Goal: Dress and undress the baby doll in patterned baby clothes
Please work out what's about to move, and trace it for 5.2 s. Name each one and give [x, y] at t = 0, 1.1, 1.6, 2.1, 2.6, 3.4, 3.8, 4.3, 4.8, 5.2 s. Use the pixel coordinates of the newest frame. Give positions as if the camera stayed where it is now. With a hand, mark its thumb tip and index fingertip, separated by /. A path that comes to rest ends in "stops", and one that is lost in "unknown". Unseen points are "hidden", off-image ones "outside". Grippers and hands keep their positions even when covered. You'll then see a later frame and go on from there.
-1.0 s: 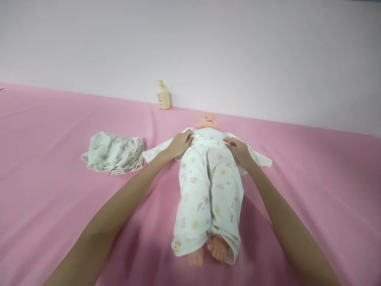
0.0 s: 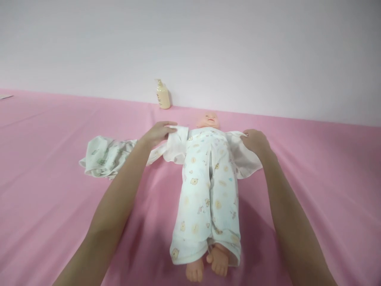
white patterned baby shirt: [208, 137] [207, 146] [212, 147] stops
left hand: [178, 130]/[178, 124] [204, 143]/[204, 144] [209, 129]/[207, 131] unknown
right hand: [244, 137]/[242, 139] [213, 132]/[212, 132] [222, 134]/[218, 130] [218, 129]/[214, 123] [217, 129]/[214, 124] [217, 132]/[215, 125] [218, 132]/[217, 123] [216, 130]/[215, 125] stops

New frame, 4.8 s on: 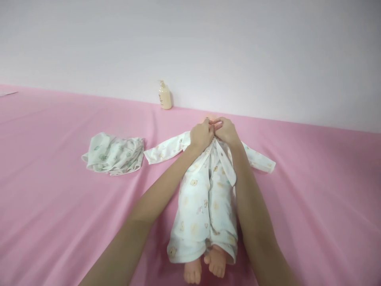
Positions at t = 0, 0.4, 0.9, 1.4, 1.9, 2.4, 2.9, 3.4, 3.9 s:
left hand: [210, 126]/[211, 124] [208, 129]/[212, 124] [209, 132]/[210, 128] [210, 141]/[210, 143] [209, 143]/[214, 145] [212, 139]/[212, 141] [211, 138]/[215, 132] [210, 139]/[215, 132] [208, 142]/[216, 134]
right hand: [213, 131]/[212, 125] [214, 133]/[213, 125] [215, 131]/[213, 128] [220, 142]/[218, 146] [219, 143]/[220, 146] [221, 142]/[220, 142] [223, 143]/[218, 143] [219, 146]/[216, 144] [218, 145]/[215, 145]

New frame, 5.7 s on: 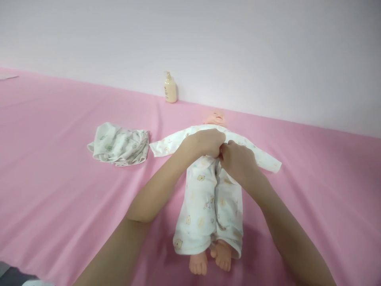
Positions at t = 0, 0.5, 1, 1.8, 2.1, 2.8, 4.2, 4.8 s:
right hand: [226, 153]/[223, 158] [226, 156]/[224, 164] [224, 151]/[220, 152] [225, 152]/[219, 149] [219, 151]/[218, 155] [215, 154]/[216, 157] [218, 150]/[221, 156] [222, 153]/[220, 154]

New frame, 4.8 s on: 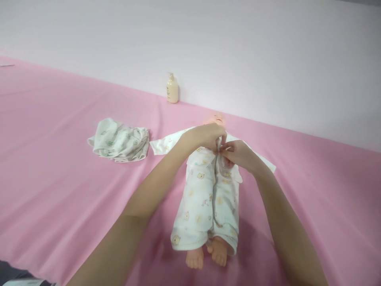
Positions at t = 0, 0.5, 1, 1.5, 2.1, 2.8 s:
left hand: [216, 153]/[223, 149] [218, 148]/[210, 148] [218, 146]/[211, 146] [216, 145]/[211, 145] [218, 142]/[218, 147] [222, 151]/[220, 147]
right hand: [221, 154]/[219, 155] [222, 148]/[226, 153] [223, 146]/[234, 152] [222, 146]/[222, 147] [223, 145]/[232, 149] [223, 146]/[233, 149]

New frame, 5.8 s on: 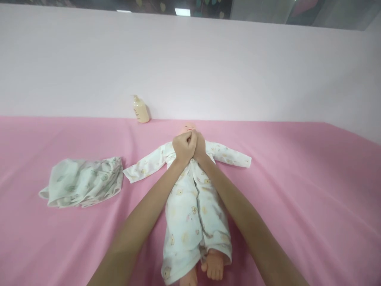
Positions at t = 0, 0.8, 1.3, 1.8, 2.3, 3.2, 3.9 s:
left hand: [194, 130]/[190, 145] [190, 136]/[191, 140] [190, 139]/[191, 143] [192, 137]/[192, 136] [192, 137]/[194, 138] [192, 136]/[195, 135] [193, 138]/[199, 135]

